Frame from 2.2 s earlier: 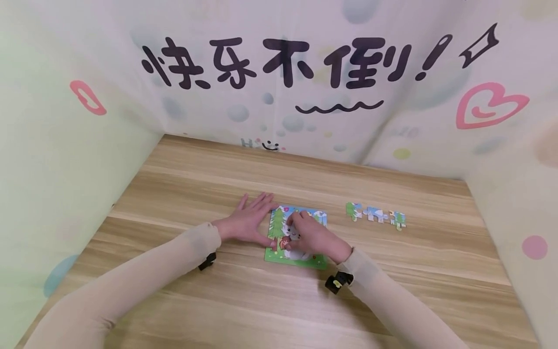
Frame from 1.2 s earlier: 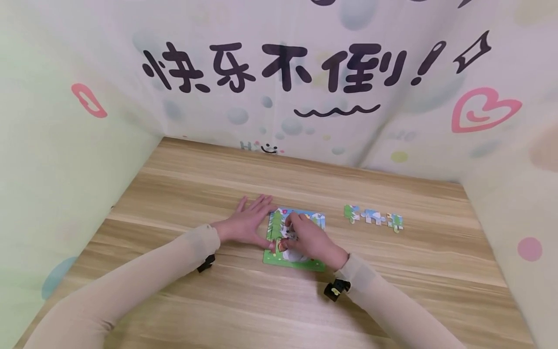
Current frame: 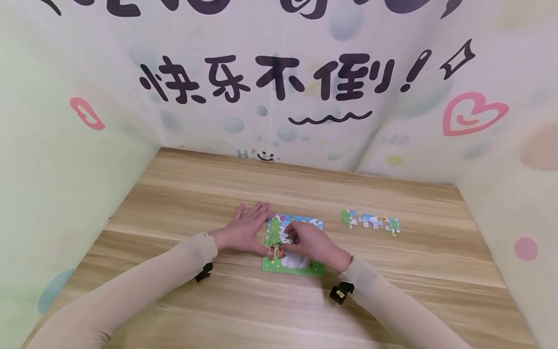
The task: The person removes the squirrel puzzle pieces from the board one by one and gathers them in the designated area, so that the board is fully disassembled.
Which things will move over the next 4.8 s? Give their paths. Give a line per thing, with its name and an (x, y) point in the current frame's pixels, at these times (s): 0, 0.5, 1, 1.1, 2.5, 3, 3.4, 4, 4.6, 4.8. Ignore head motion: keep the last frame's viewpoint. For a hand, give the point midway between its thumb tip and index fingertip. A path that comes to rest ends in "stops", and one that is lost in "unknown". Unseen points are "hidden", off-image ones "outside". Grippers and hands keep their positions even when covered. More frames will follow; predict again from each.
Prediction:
puzzle piece with green tree and squirrel cheek: (278, 239) (292, 237) (323, 239) (329, 240) (351, 237) stops
right hand: (282, 242) (294, 241) (326, 243) (330, 244) (352, 240) (343, 237) (321, 238) (296, 243) (293, 243) (292, 244)

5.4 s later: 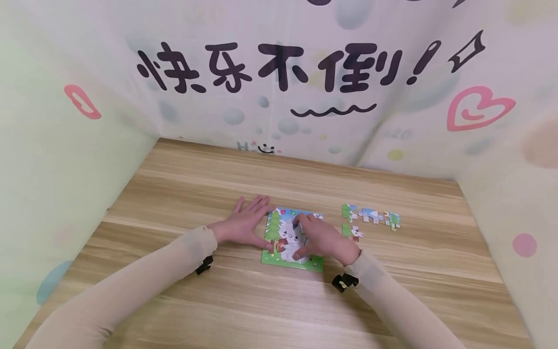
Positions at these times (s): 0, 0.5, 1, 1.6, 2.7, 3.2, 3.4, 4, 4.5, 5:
puzzle piece with squirrel face and body: (293, 237) (293, 237) (293, 237) (293, 237) (294, 235) (297, 234) (296, 234) (298, 236) (311, 239) (354, 240)
right hand: (292, 240) (293, 240) (293, 238) (292, 238) (291, 238) (292, 237) (291, 237) (292, 240) (311, 240) (352, 240)

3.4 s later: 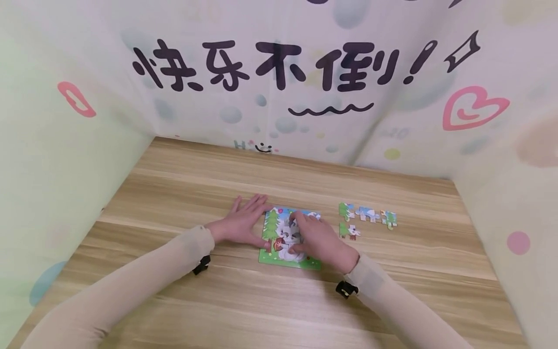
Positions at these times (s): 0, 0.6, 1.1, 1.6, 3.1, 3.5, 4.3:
puzzle piece with squirrel face and body: (294, 233) (296, 235) (309, 238) (352, 239) (369, 235) stops
right hand: (289, 236) (290, 239) (308, 239) (349, 239) (369, 238) stops

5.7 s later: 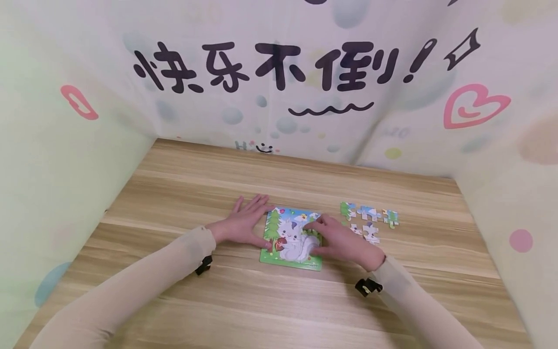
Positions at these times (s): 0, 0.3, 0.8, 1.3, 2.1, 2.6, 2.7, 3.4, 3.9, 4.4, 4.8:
puzzle piece with squirrel tail: (309, 239) (309, 239) (309, 239) (309, 239) (309, 239) (309, 239) (310, 239) (326, 244) (356, 244) (386, 240) (394, 237)
right hand: (306, 241) (306, 241) (307, 241) (307, 241) (306, 241) (307, 241) (307, 241) (326, 245) (357, 246) (385, 240) (395, 239)

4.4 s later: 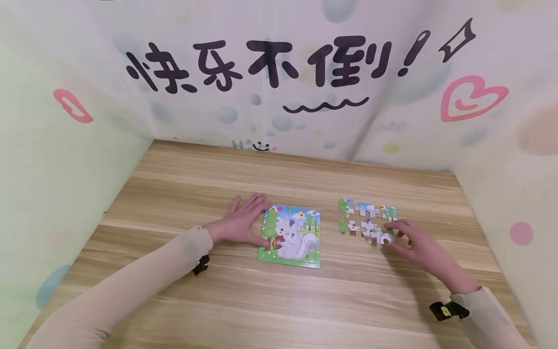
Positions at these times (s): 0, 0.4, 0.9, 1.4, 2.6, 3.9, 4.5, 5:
right hand: (383, 236) (393, 235) (394, 236) (397, 237) (317, 243) (273, 247) stops

